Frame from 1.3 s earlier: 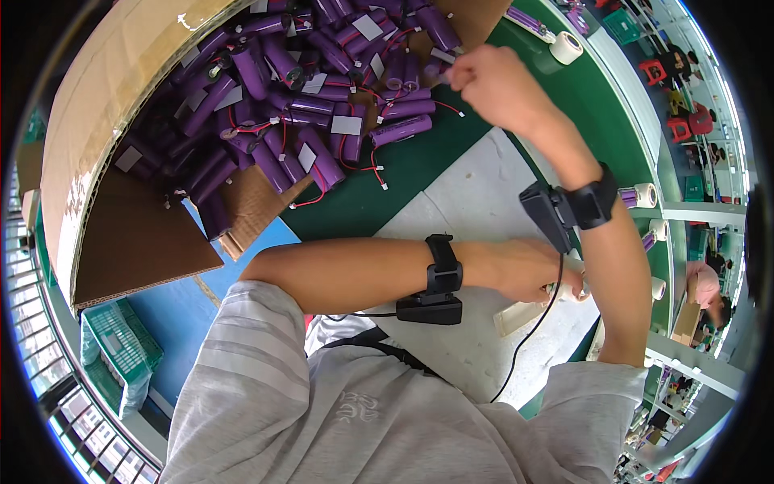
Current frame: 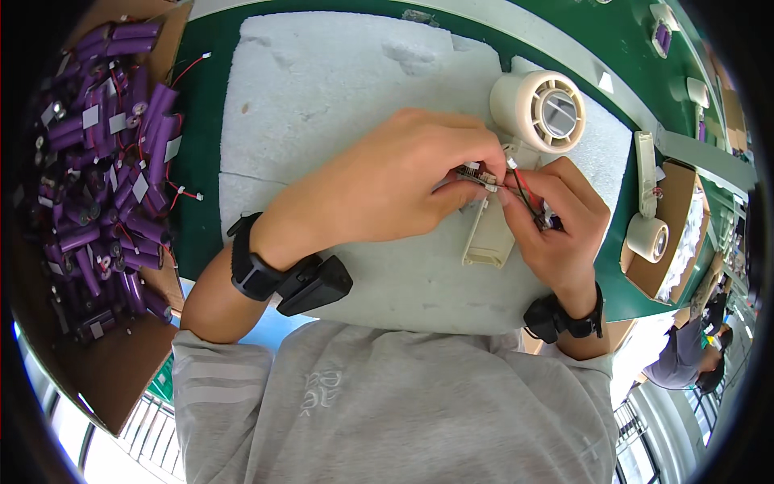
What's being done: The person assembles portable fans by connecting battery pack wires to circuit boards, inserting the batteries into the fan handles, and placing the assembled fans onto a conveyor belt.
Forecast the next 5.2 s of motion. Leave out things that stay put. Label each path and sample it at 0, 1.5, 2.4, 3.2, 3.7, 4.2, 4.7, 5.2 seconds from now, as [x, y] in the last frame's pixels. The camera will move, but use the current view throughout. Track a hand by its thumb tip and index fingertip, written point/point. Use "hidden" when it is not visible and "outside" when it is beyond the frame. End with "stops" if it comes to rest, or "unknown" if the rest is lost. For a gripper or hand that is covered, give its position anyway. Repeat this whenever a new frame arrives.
purple battery pack: [549, 219] [553, 228] [557, 228] [550, 212] [551, 209] [558, 208] [565, 212] [562, 213]
small green circuit board: [479, 177] [486, 164] [495, 175] [520, 177] [528, 175] [521, 172] stops
left hand: [467, 195]/[493, 176] [483, 204]/[488, 185] [468, 196]/[507, 160] [474, 179]/[524, 154] [479, 180]/[518, 164] [481, 190]/[520, 158] [478, 187]/[525, 158] [478, 183]/[517, 156]
right hand: [500, 195]/[515, 180] [508, 208]/[516, 193] [508, 204]/[518, 192] [503, 197]/[534, 157] [513, 192]/[530, 148] [519, 188]/[532, 152] [531, 190]/[540, 163] [525, 192]/[534, 168]

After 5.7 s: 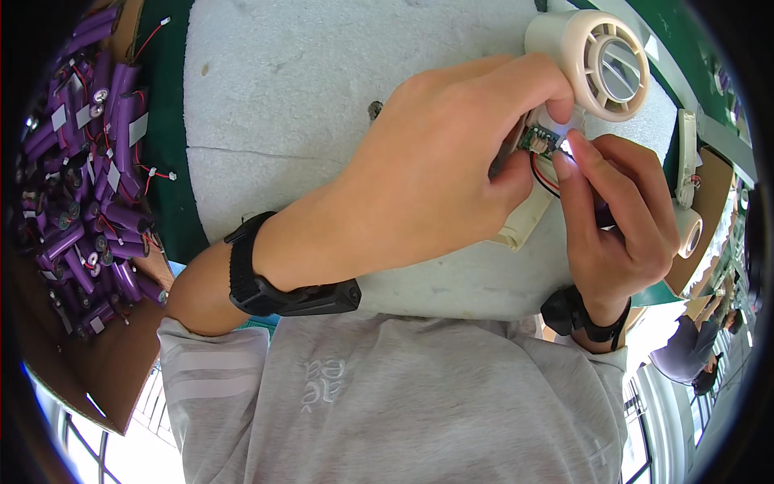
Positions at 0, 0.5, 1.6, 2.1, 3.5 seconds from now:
cream handheld fan body: [566, 111] [567, 112] [557, 113] [539, 93] [544, 89]
purple battery pack: [603, 211] [604, 210] [598, 217] [582, 157] [574, 153]
small green circuit board: [548, 143] [551, 143] [550, 160] [524, 108] [528, 112]
left hand: [504, 147]/[553, 117] [506, 149]/[551, 114] [517, 162]/[564, 150] [517, 172]/[567, 150] [518, 140]/[569, 113]
right hand: [562, 158]/[573, 131] [564, 154]/[579, 129] [562, 227]/[575, 149] [604, 174]/[606, 135] [596, 180]/[599, 164]

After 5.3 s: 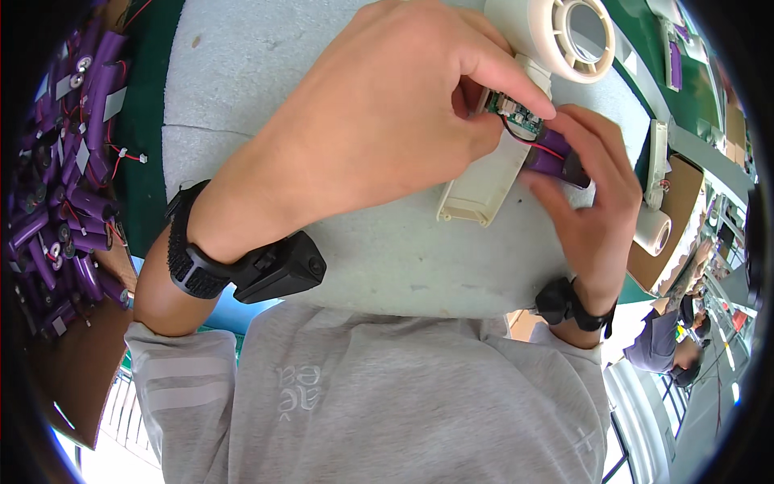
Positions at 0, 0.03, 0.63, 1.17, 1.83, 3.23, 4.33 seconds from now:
cream handheld fan body: [530, 82] [533, 81] [529, 92] [528, 90] [534, 82] [546, 86] [544, 90]
purple battery pack: [559, 157] [560, 156] [554, 239] [549, 259] [490, 222] [495, 189] [499, 173]
small green circuit board: [515, 114] [518, 113] [515, 122] [517, 125] [537, 116] hidden [517, 118]
left hand: [506, 126]/[556, 106] [505, 126]/[555, 107] [500, 134]/[541, 111] [522, 134]/[559, 116] [531, 128]/[560, 114] [517, 119]/[555, 100] [497, 171]/[544, 131]
right hand: [533, 169]/[550, 103] [532, 173]/[553, 104] [545, 289]/[539, 131] [517, 291]/[558, 170] [487, 260]/[500, 182] [487, 226]/[507, 191] [482, 222]/[538, 121]

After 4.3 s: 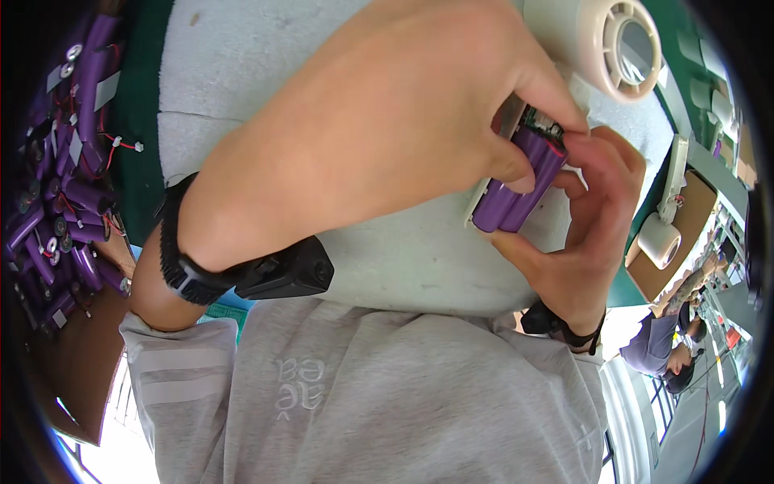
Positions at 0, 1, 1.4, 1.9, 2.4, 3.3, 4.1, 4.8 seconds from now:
cream handheld fan body: hidden hidden hidden hidden [620, 116] [535, 153] [585, 87] [563, 96]
purple battery pack: hidden hidden hidden hidden hidden hidden [610, 171] [585, 188]
small green circuit board: hidden hidden hidden hidden hidden hidden [534, 108] [511, 124]
left hand: [518, 178]/[572, 142] [509, 82]/[548, 45] [499, 79]/[531, 65] [513, 80]/[535, 68] [580, 41]/[546, 10] [540, 81]/[550, 81] [514, 142]/[556, 89] [478, 111]/[518, 118]
right hand: [494, 224]/[566, 131] [658, 83]/[697, 63] unknown

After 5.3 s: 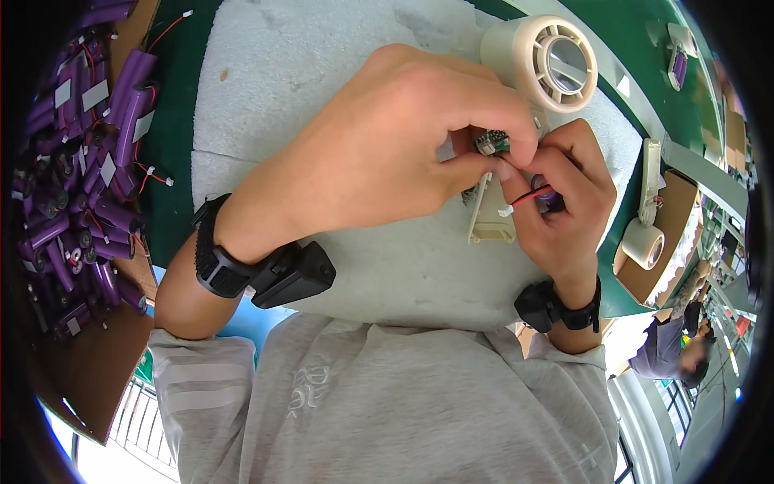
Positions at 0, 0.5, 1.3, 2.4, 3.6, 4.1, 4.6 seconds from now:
purple battery pack: [548, 195] [560, 183] [565, 199] [560, 185] [541, 188] [539, 183] [548, 176]
small green circuit board: [492, 143] [486, 127] [479, 117] [505, 132] [526, 132] stops
left hand: [473, 165]/[506, 158] [465, 151]/[493, 147] [511, 158]/[500, 141] [482, 140]/[543, 159] [486, 152]/[539, 97] [505, 129]/[548, 132] [516, 136]/[561, 114]
right hand: [500, 164]/[512, 159] [513, 169]/[526, 153] [519, 162]/[529, 147] [511, 162]/[517, 155] [506, 152]/[549, 109] [511, 144]/[544, 104] [515, 141]/[540, 103]

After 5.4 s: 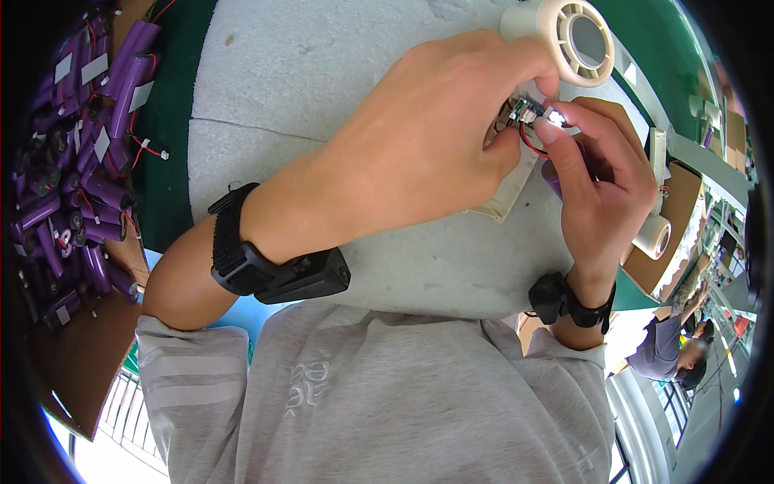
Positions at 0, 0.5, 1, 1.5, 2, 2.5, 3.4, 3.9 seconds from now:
cream handheld fan body: [544, 85] [546, 83] [546, 77] [534, 97] [540, 97] [519, 98] [522, 98] [528, 90]
purple battery pack: [560, 173] [573, 157] [589, 168] [570, 164] [566, 167] [550, 168] [549, 166] [555, 161]
small green circuit board: [539, 114] [536, 110] [532, 105] [533, 126] [528, 123] [513, 136] [513, 132] [517, 117]
left hand: [506, 127]/[542, 91] [511, 126]/[535, 90] [517, 120]/[543, 81] [507, 117]/[561, 113] [489, 129]/[544, 122] [477, 134]/[525, 127] [489, 133]/[529, 119] [490, 124]/[536, 112]
right hand: [543, 125]/[555, 106] [539, 123]/[551, 102] [542, 120]/[556, 97] [531, 163]/[552, 124] [574, 196]/[590, 167] [558, 196]/[569, 187] [557, 196]/[567, 189] [566, 192]/[574, 179]

